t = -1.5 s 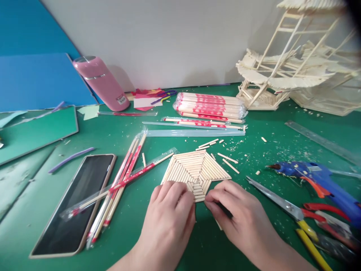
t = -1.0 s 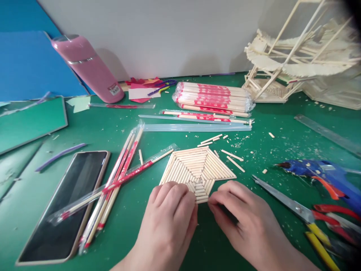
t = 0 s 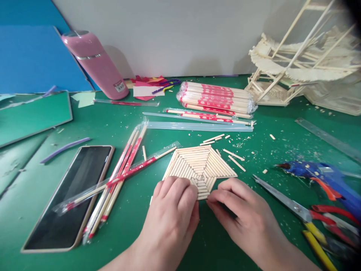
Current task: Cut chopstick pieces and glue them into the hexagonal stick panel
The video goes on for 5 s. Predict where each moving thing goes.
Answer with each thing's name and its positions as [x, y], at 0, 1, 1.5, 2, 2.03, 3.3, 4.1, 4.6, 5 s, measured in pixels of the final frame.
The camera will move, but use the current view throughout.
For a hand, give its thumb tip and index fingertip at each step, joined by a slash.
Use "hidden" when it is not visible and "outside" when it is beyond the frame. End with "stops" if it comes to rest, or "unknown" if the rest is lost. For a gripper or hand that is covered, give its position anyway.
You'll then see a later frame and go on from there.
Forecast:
left hand: [192, 198]/[198, 200] [187, 203]/[200, 193] [187, 201]/[199, 191] [188, 202]/[199, 192] [188, 201]/[198, 192] [191, 195]/[198, 196] [192, 198]/[196, 203] [191, 199]/[195, 205] [192, 200]/[196, 207]
right hand: [214, 201]/[208, 202] [216, 201]/[207, 200] [215, 200]/[207, 201] [215, 199]/[210, 203] [215, 199]/[210, 203] [213, 196]/[213, 205] [212, 196]/[217, 196] [217, 199]/[215, 204] [214, 196]/[214, 204]

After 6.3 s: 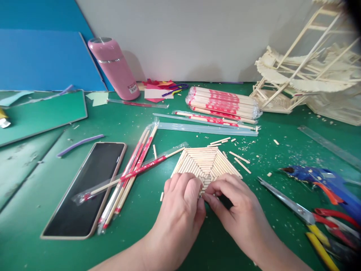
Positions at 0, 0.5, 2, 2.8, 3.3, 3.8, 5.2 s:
hexagonal stick panel: [204, 172] [204, 172] [206, 170] [207, 171] [208, 180] [208, 180] [226, 195]
short cut chopstick piece: [262, 256] [262, 256] [262, 256] [262, 256] [262, 256] [262, 256] [274, 222]
left hand: [195, 196]/[203, 196] [196, 196]/[203, 194] [201, 193]/[206, 196] [206, 194]/[205, 196] unknown
right hand: [209, 195]/[210, 200] [213, 193]/[211, 196] [223, 193]/[217, 198] [248, 183]/[271, 201] unknown

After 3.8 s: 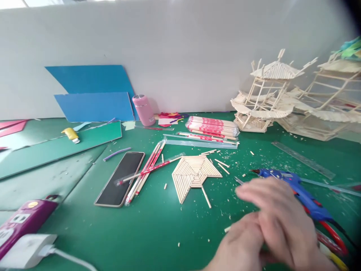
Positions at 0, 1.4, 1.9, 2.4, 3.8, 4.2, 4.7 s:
hexagonal stick panel: [193, 174] [205, 182] [204, 180] stops
short cut chopstick piece: [228, 229] [227, 192] [208, 199] [208, 202] [211, 200] stops
left hand: [250, 215]/[245, 200] [195, 186]/[199, 179] [198, 190]/[205, 192] [201, 202]/[207, 196] [203, 197]/[207, 198] [203, 198]/[209, 201] [204, 199]/[207, 201]
right hand: [255, 195]/[243, 181] [234, 200]/[223, 193] [218, 204]/[209, 201] [218, 204]/[210, 205] [223, 199]/[219, 204] [222, 200]/[220, 206] [221, 200]/[220, 207]

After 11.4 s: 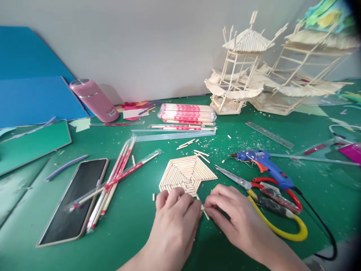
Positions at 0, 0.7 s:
left hand: [197, 210]/[202, 214] [204, 214]/[210, 218]
right hand: [209, 208]/[208, 216] [261, 206]/[253, 195]

